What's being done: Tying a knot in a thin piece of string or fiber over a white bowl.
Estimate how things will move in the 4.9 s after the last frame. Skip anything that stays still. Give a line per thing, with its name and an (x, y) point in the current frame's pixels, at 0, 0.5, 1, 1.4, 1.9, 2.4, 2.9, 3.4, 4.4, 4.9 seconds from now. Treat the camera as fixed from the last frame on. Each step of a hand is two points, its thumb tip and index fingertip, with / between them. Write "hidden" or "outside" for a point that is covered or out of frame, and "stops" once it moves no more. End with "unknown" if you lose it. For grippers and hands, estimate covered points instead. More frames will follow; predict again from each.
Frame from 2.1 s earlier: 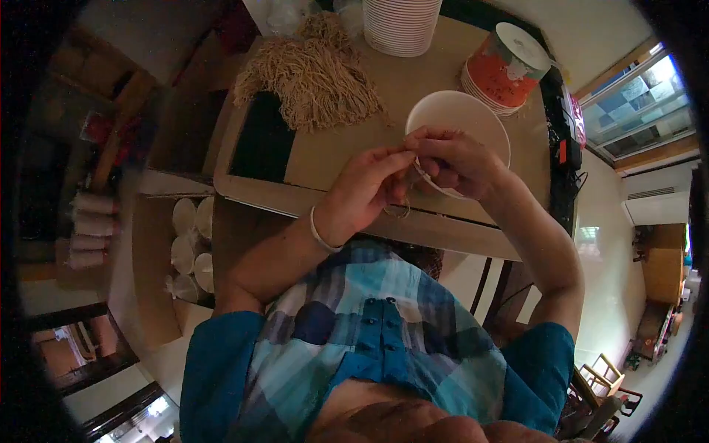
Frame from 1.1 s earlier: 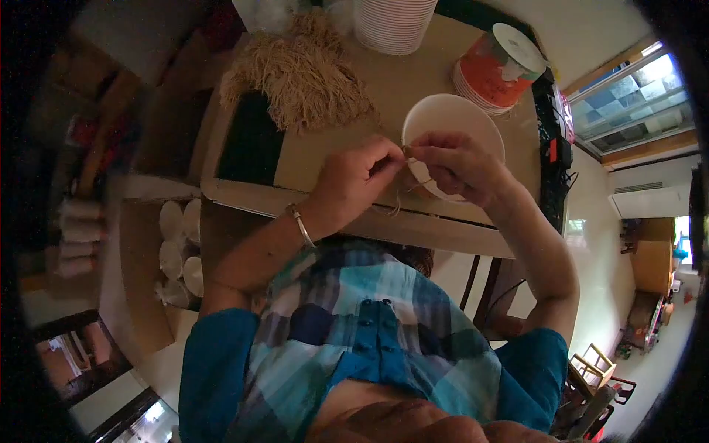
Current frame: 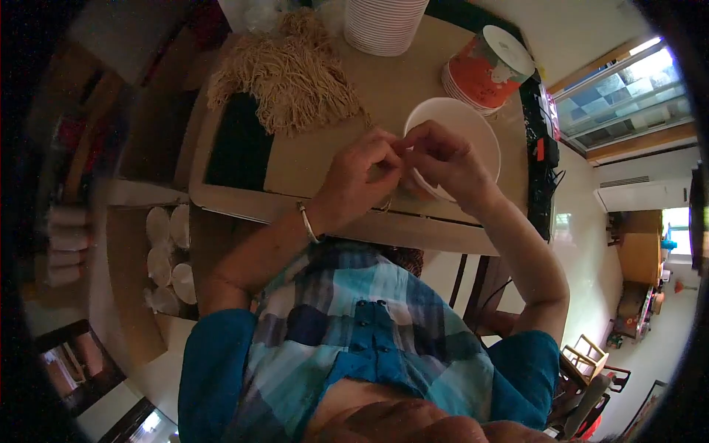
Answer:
left hand: (400, 172)/(396, 166) (405, 167)/(402, 162) (403, 171)/(402, 165) (400, 167)/(400, 159) (375, 142)/(373, 138) (410, 162)/(400, 171) (400, 162)/(399, 164) (401, 160)/(405, 153) stops
right hand: (408, 155)/(407, 148) (419, 157)/(417, 152) (420, 163)/(419, 161) (418, 163)/(420, 161) (422, 158)/(423, 161) (422, 157)/(420, 164) (419, 158)/(422, 162) (419, 163)/(422, 165) (416, 164)/(416, 165) (417, 161)/(415, 161)

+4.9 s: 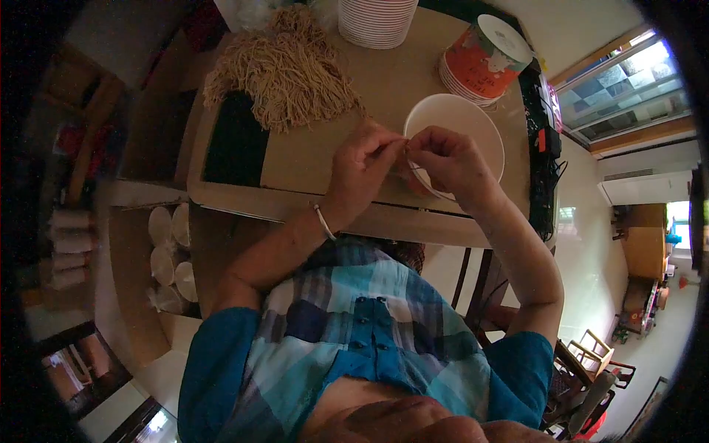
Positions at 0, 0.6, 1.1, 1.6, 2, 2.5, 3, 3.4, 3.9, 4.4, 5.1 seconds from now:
right hand: (411, 153)/(409, 152) (414, 152)/(416, 150) (414, 150)/(415, 146) (411, 146)/(411, 147) (410, 147)/(410, 145) (409, 147)/(408, 148) (413, 147)/(411, 144) (412, 146)/(416, 142) (417, 156)/(416, 148) (416, 153)/(415, 145) (419, 154)/(424, 151)

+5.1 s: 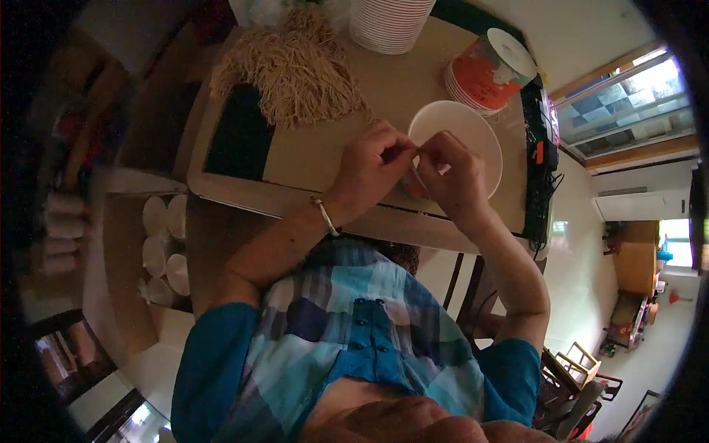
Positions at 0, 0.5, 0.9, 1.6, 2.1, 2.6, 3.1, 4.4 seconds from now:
right hand: (423, 158)/(428, 155) (424, 162)/(430, 161) (426, 158)/(432, 154) (434, 151)/(432, 154) (437, 150)/(433, 155) (434, 147)/(431, 153) (429, 152)/(429, 144) (425, 149)/(425, 148)

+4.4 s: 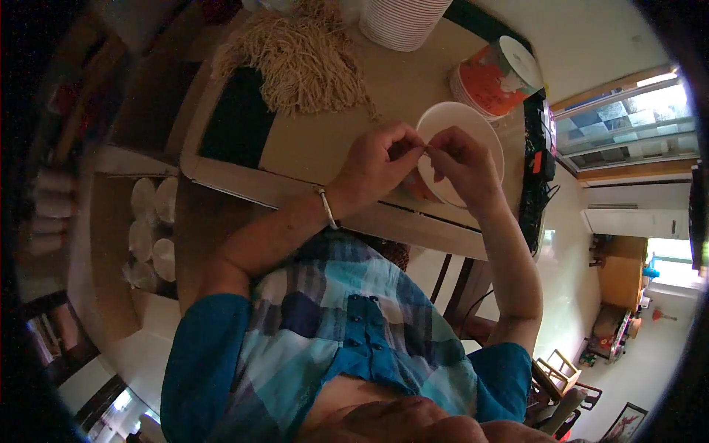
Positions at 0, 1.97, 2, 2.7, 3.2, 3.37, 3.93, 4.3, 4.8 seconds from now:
left hand: (419, 151)/(420, 146) (412, 151)/(414, 147) (412, 151)/(415, 148) (419, 156)/(417, 153) (413, 162)/(412, 157) (413, 158)/(412, 155) (412, 139)/(412, 142) (409, 145)/(409, 145) (407, 157)/(407, 153)

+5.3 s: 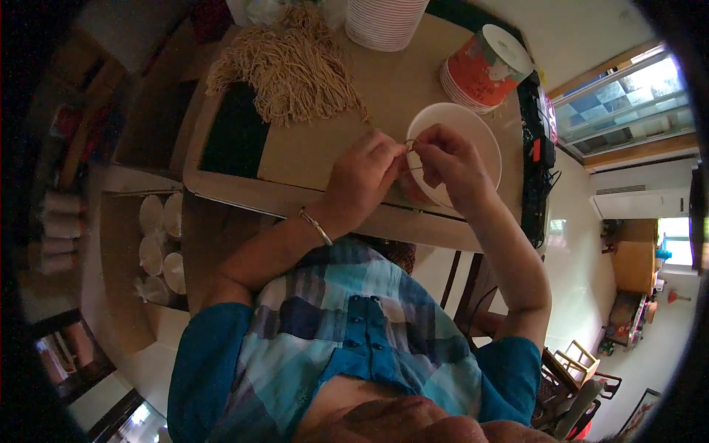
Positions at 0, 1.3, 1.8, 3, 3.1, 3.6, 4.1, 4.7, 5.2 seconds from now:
left hand: (396, 163)/(405, 147) (400, 180)/(402, 168) (399, 177)/(402, 164) (392, 164)/(398, 155) (395, 166)/(398, 160) (394, 154)/(395, 157) (392, 151)/(397, 147) (399, 147)/(404, 140) (407, 149)/(412, 141)

